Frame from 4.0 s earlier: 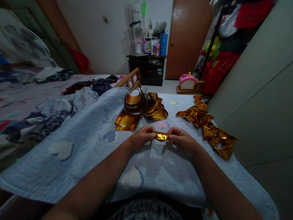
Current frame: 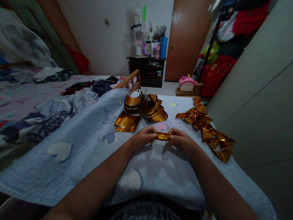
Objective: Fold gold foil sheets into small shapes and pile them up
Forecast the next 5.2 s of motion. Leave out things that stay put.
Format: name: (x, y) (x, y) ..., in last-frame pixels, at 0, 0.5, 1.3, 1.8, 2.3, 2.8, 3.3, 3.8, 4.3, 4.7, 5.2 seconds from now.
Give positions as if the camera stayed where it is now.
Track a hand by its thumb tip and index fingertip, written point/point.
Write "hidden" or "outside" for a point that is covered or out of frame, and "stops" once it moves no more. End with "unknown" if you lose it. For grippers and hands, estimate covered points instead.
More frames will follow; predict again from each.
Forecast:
small folded gold foil ingot: (163, 136) (165, 133) (198, 122) (206, 123) (208, 127) stops
left hand: (157, 136)/(155, 135) (158, 135)/(158, 130) (158, 137)/(157, 131) (158, 136)/(158, 131) (157, 137)/(158, 132) (151, 130)/(152, 130) (142, 123)/(140, 124) (139, 128)/(137, 126) (136, 123)/(136, 126) (136, 124)/(135, 126) (134, 119)/(134, 120)
right hand: (169, 137)/(170, 136) (171, 136)/(172, 135) (190, 123)/(192, 122) (195, 124)/(202, 119) (184, 127)/(182, 126) (182, 128)/(180, 127) (181, 128)/(179, 127) stops

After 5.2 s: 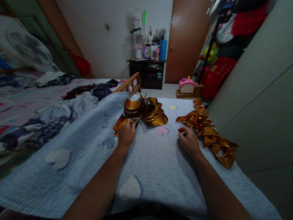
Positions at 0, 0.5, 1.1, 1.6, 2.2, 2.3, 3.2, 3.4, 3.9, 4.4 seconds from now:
gold foil sheet with white back: (127, 123) (155, 128) (165, 137) (171, 143) (165, 139) (165, 139) (164, 144) (163, 145) stops
left hand: (134, 124)/(134, 124) (154, 138)/(158, 138) (169, 158)/(169, 155) (162, 144)/(156, 125) (159, 146)/(161, 136) (158, 146)/(161, 139) (161, 145)/(160, 145) (159, 145)/(158, 138) (155, 144)/(153, 134) (154, 144)/(151, 137)
right hand: (180, 133)/(179, 133) (172, 132)/(172, 133) (172, 138)/(171, 133) (174, 137)/(174, 134) (169, 147)/(166, 139) (169, 147)/(165, 142) (170, 141)/(170, 143) (169, 143)/(168, 142) (168, 145)/(165, 137) (167, 144)/(165, 135)

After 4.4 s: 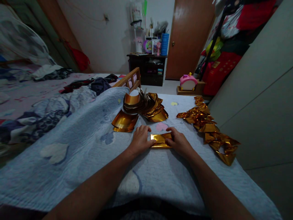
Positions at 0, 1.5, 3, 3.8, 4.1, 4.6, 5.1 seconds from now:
left hand: (153, 140)/(150, 133) (154, 143)/(152, 136) (155, 148)/(152, 137) (155, 147)/(154, 139) (156, 145)/(155, 142) (155, 148)/(153, 139) (155, 149)/(153, 138)
right hand: (167, 140)/(165, 132) (168, 139)/(165, 138) (155, 146)/(153, 143) (157, 148)/(153, 146) (157, 146)/(154, 146) (158, 144)/(157, 142) (156, 145)/(157, 141)

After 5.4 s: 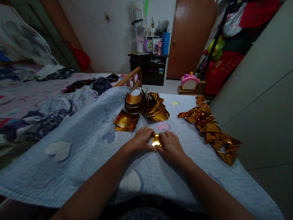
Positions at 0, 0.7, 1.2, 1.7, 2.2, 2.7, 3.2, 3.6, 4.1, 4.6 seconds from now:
gold foil sheet with white back: (157, 141) (162, 142) (163, 142) (162, 138) (162, 133) (163, 135) (164, 143) (164, 145) (162, 138) (163, 129)
left hand: (156, 150)/(154, 138) (156, 150)/(154, 138) (157, 154)/(155, 138) (159, 142)/(161, 139) (159, 130)/(157, 127) (158, 129)/(156, 129) (163, 134)/(161, 138) (162, 135)/(161, 140) (158, 129)/(158, 133) (155, 131)/(158, 131)
right hand: (156, 145)/(159, 139) (172, 146)/(175, 129) (171, 148)/(168, 138) (169, 138)/(167, 142) (169, 133)/(170, 133) (169, 136)/(169, 133) (166, 136)/(167, 138) (164, 136)/(165, 138) (172, 132)/(172, 133) (172, 134)/(173, 132)

